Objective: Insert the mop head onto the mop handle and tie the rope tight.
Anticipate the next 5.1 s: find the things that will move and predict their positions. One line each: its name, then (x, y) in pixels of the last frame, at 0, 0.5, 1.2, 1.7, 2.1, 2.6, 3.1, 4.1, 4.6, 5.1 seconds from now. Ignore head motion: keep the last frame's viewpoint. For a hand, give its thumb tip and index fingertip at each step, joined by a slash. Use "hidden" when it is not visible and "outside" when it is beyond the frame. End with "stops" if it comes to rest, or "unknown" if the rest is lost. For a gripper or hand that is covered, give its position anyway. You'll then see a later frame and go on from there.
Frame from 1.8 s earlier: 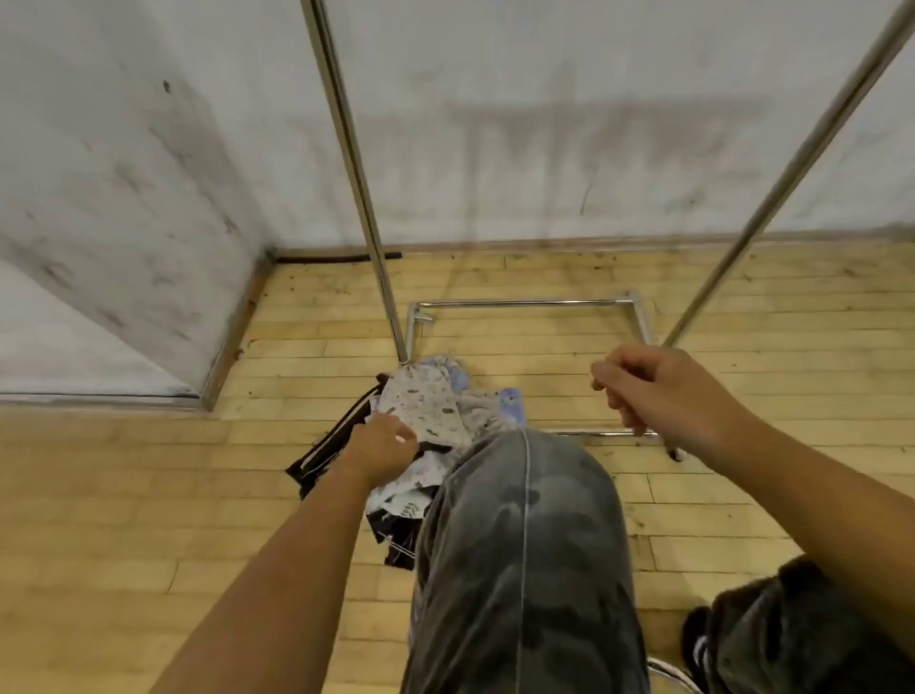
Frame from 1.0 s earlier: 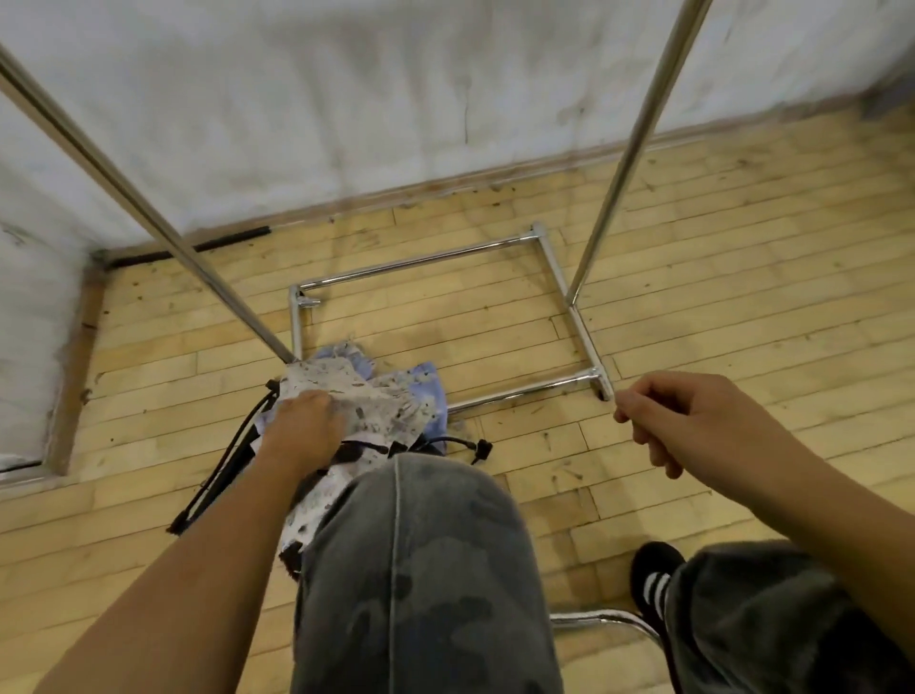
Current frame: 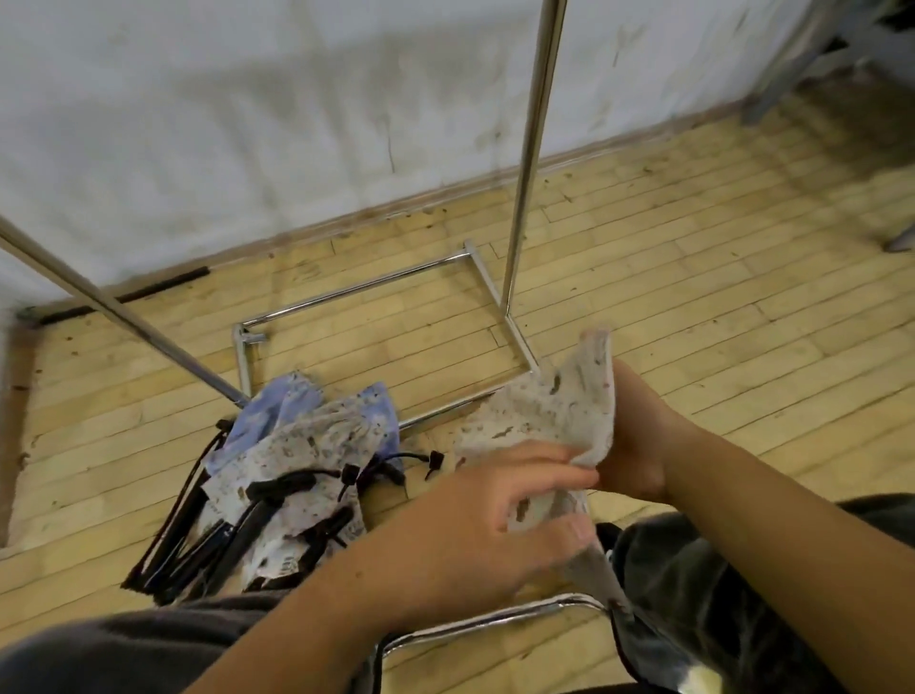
cream patterned drawstring bag: (555, 422) (571, 502) (533, 425) (538, 420) (544, 419) (507, 385) (536, 409) (544, 437) (514, 424) (500, 424)
left hand: (602, 513)/(614, 468) (508, 382)/(514, 412) (530, 408)/(545, 370) (527, 394)/(505, 393) (493, 402)/(526, 371) (469, 404)/(453, 303) (495, 481)/(480, 352) (507, 397)/(523, 371) (434, 435)/(455, 364) (432, 447)/(454, 375)
right hand: (581, 330)/(513, 405) (546, 451)/(535, 442) (533, 395)/(521, 393) (553, 387)/(529, 388) (563, 382)/(564, 387) (573, 377)/(568, 364) (596, 360)/(568, 354) (544, 397)/(549, 405) (594, 422)/(572, 400) (555, 411)/(547, 404)

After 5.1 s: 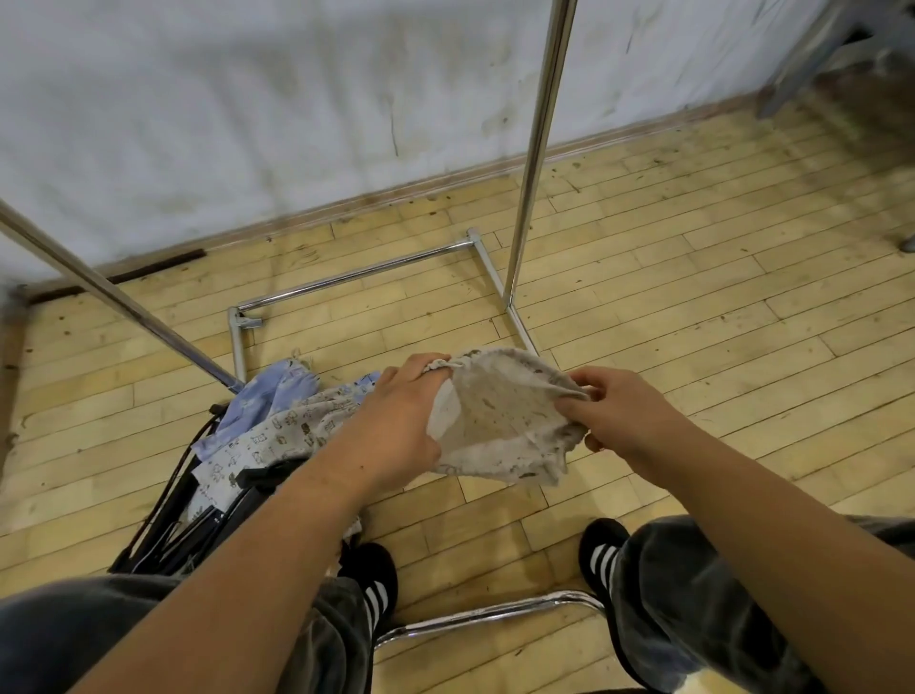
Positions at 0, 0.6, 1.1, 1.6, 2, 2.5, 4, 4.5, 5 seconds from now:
cream patterned drawstring bag: (500, 415) (443, 429) (449, 430) (441, 429) (441, 431) (434, 433) (433, 461) (426, 488) (436, 477)
black T-handled hand pump: (240, 511) (240, 511) (240, 511) (240, 511) (240, 511) (240, 511) (202, 532) (222, 520) (266, 448)
left hand: (429, 437)/(453, 363) (403, 413)/(408, 373) (423, 420)/(418, 389) (418, 433)/(422, 404) (413, 445)/(419, 408) (444, 424)/(447, 409) (273, 484)/(253, 452) (267, 484)/(270, 477) (264, 414)/(262, 406)
right hand: (559, 403)/(551, 396) (486, 459)/(489, 445) (499, 427)/(504, 424) (488, 432)/(492, 428) (487, 423)/(488, 422) (443, 428)/(432, 421) (442, 478)/(407, 417) (438, 483)/(417, 413) (441, 481)/(421, 398)

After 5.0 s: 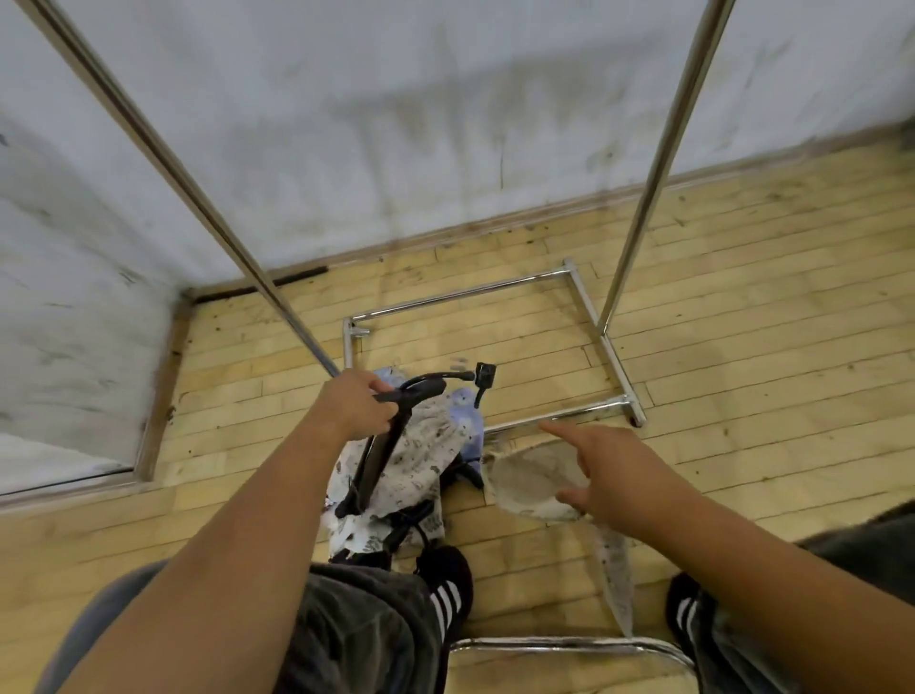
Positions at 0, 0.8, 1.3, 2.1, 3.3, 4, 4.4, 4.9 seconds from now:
cream patterned drawstring bag: (543, 484) (675, 544) (706, 539) (647, 532) (660, 498) (643, 545) (614, 537) (613, 531)
black T-handled hand pump: (380, 441) (570, 396) (649, 372) (696, 374) (805, 352) (826, 292) (751, 277) (757, 279)
left hand: (390, 408)/(387, 402) (547, 434)/(555, 430) (623, 451)/(635, 421) (642, 472)/(627, 466) (594, 480)/(624, 553) (566, 466)/(558, 447) (568, 467)/(580, 448) (584, 462)/(573, 441)
right hand: (548, 489)/(533, 408) (691, 412)/(648, 463) (696, 393)/(638, 428) (677, 392)/(652, 433) (728, 345)/(699, 377) (667, 383)/(646, 403) (617, 454)/(606, 439) (610, 479)/(609, 439)

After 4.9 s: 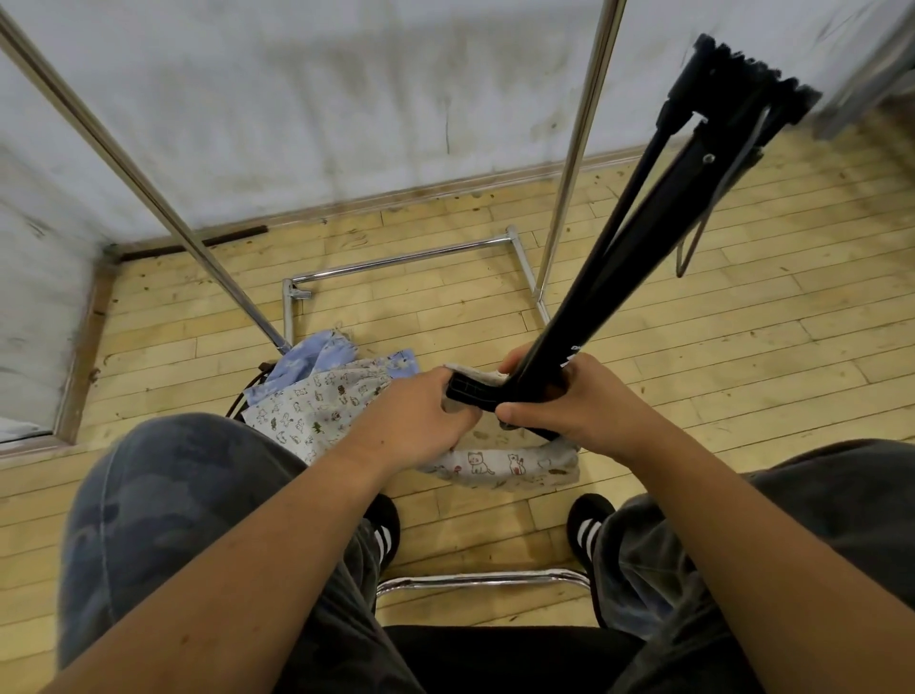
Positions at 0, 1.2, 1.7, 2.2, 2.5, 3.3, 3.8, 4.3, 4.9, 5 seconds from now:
cream patterned drawstring bag: (503, 458) (500, 424) (484, 417) (485, 441) (483, 454) (507, 426) (477, 472) (497, 461) (498, 499) (497, 492)
black T-handled hand pump: (643, 236) (614, 339) (604, 352) (548, 344) (524, 347) (470, 362) (427, 415) (447, 427) (479, 464) (483, 455)
left hand: (484, 400)/(479, 383) (433, 376)/(427, 308) (458, 351)/(458, 356) (477, 347)/(489, 337) (532, 398)/(527, 336) (490, 405)/(487, 374) (446, 452)/(430, 432) (465, 460)/(427, 464) (456, 440)/(481, 414) (450, 428)/(472, 407)
right hand: (499, 410)/(502, 376) (496, 381)/(496, 366) (496, 388)/(498, 367) (493, 402)/(504, 381) (497, 401)/(504, 406) (573, 381)/(579, 382) (532, 421)/(513, 424) (545, 415)/(503, 420) (512, 440)/(508, 439) (512, 445)/(514, 441)

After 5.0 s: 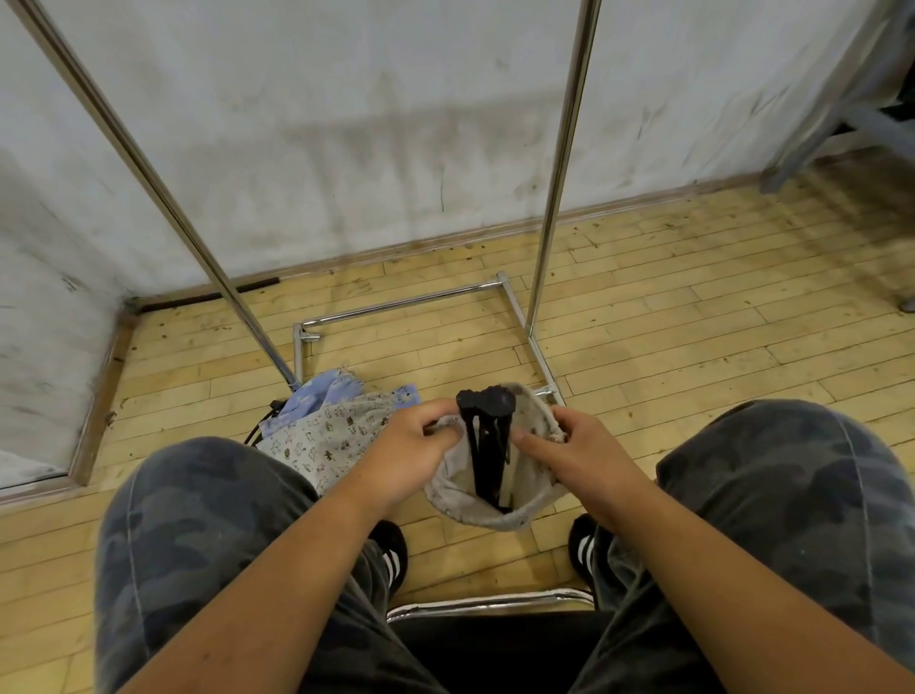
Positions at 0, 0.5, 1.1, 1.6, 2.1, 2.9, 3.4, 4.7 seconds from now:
cream patterned drawstring bag: (500, 475) (473, 469) (475, 463) (471, 487) (503, 484) (502, 476) (476, 463) (479, 472)
black T-handled hand pump: (488, 444) (464, 443) (486, 453) (478, 459) (496, 465) (476, 469) (480, 459) (495, 447)
left hand: (458, 423)/(476, 405) (453, 374)/(461, 381) (495, 428)/(470, 449) (480, 417)/(471, 441) (471, 426)/(479, 448) (463, 465)/(481, 468) (450, 433)/(453, 453) (465, 422)/(452, 440)
right hand: (511, 432)/(512, 430) (518, 426)/(504, 434) (517, 414)/(507, 436) (517, 408)/(498, 419) (512, 412)/(501, 372) (502, 432)/(491, 376) (490, 473)/(470, 406) (498, 455)/(489, 391)

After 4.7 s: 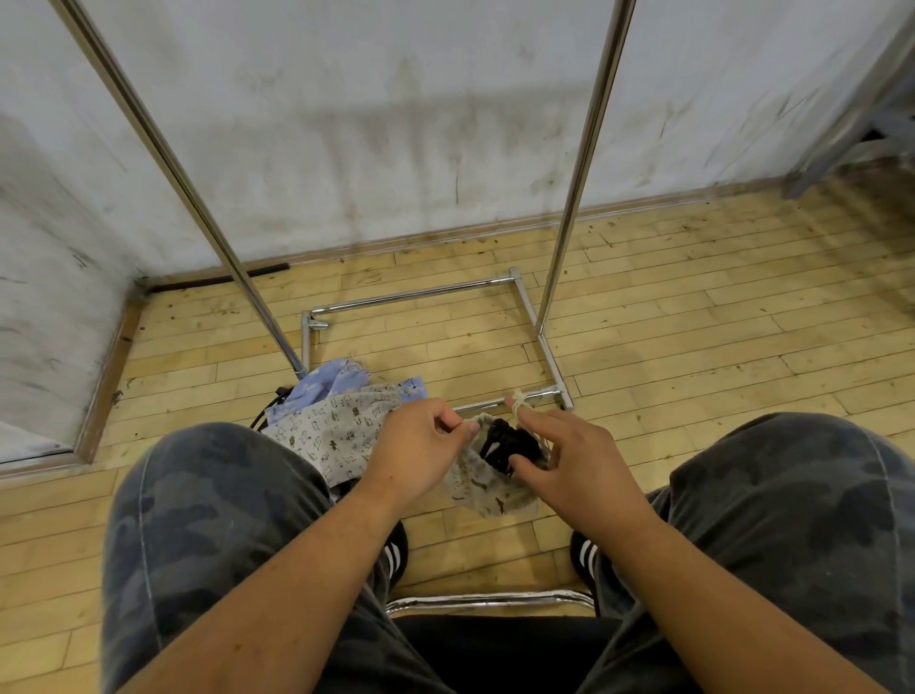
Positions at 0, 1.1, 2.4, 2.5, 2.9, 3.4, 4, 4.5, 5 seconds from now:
cream patterned drawstring bag: (490, 472) (491, 464) (492, 471) (492, 471) (488, 467) (480, 470) (489, 474) (479, 481) (517, 499)
black T-handled hand pump: (508, 448) (504, 445) (510, 456) (512, 456) (504, 454) (503, 456) (503, 462) (499, 466) (510, 486)
left hand: (477, 420)/(463, 438) (482, 406)/(480, 433) (505, 438)/(493, 437) (503, 439)/(492, 440) (485, 407)/(487, 422) (502, 417)/(501, 431) (504, 436)/(502, 439) (494, 422)/(504, 438) (517, 436)/(523, 438)
right hand: (510, 456)/(504, 390) (505, 460)/(501, 383) (497, 466)/(485, 422) (497, 465)/(485, 420) (496, 465)/(492, 395) (499, 469)/(483, 410) (508, 465)/(478, 419) (508, 439)/(511, 406) (498, 446)/(483, 454)

